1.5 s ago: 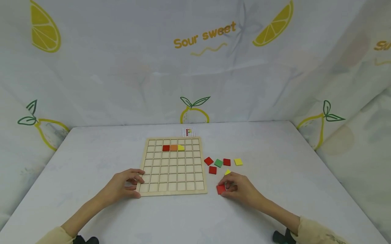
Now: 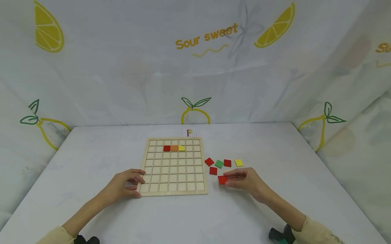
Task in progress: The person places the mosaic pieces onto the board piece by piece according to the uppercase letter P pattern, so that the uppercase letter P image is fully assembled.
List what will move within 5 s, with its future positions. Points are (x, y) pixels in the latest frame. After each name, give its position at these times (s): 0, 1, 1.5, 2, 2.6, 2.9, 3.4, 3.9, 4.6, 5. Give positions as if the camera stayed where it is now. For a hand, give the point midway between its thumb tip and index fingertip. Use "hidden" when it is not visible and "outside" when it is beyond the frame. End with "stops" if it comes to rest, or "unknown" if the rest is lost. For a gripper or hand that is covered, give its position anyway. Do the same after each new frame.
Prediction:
red square tile: (222, 180) (207, 166) (197, 162) (190, 157) (182, 152) (178, 153) (173, 154) (169, 154) (167, 154) (165, 155)
right hand: (229, 179) (214, 167) (203, 163) (196, 158) (187, 152) (184, 153) (178, 154) (174, 154) stops

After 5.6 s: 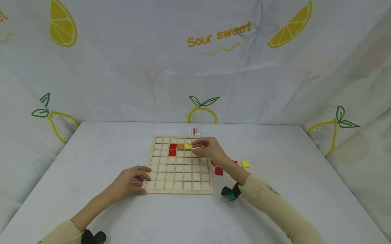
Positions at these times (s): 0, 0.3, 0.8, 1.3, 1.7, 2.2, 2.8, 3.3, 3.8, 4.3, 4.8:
red square tile: (219, 171) (219, 171) (219, 171) (222, 187) (224, 203) (224, 203) (224, 205) (225, 201) (227, 200) (230, 192) (228, 184)
right hand: (197, 148) (216, 151) (217, 160) (217, 176) (222, 192) (233, 206) (229, 205) (230, 203) (231, 201) (235, 193) (233, 184)

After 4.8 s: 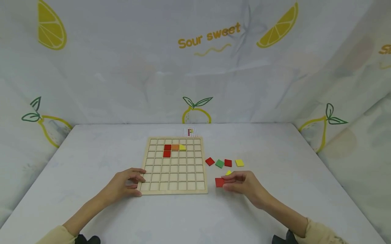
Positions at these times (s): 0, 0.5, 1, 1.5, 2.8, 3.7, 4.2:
red square tile: (220, 182) (211, 175) (199, 168) (190, 165) (171, 160) (167, 161) (165, 161)
right hand: (227, 183) (219, 174) (207, 170) (197, 166) (176, 160) stops

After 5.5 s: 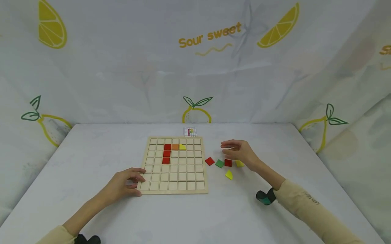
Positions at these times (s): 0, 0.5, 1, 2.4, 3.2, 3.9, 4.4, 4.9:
red square tile: (228, 163) (228, 163) (228, 163) (226, 151) (225, 151) (226, 148) (229, 148) (233, 148)
right hand: (227, 149) (234, 153) (229, 158) (232, 151) (232, 151) (233, 149) (235, 149) (239, 149)

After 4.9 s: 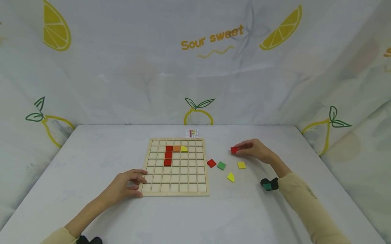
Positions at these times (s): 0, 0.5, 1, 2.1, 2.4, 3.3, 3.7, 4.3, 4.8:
red square tile: (235, 150) (232, 150) (226, 155) (196, 166) (184, 167) (171, 169) (169, 170) stops
right hand: (241, 151) (239, 151) (232, 156) (202, 166) (190, 167) (176, 170) (176, 171) (175, 171) (197, 160)

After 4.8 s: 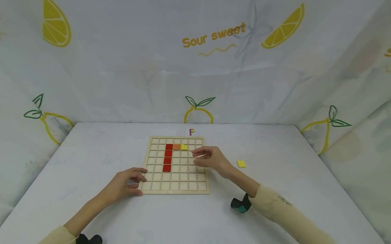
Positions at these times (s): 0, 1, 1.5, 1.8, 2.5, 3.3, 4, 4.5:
red square tile: (213, 166) (214, 175) (222, 193) (222, 202) (222, 202) (222, 203) (224, 199) (224, 194)
right hand: (198, 158) (211, 161) (219, 179) (226, 190) (228, 202) (227, 205) (230, 200) (230, 195)

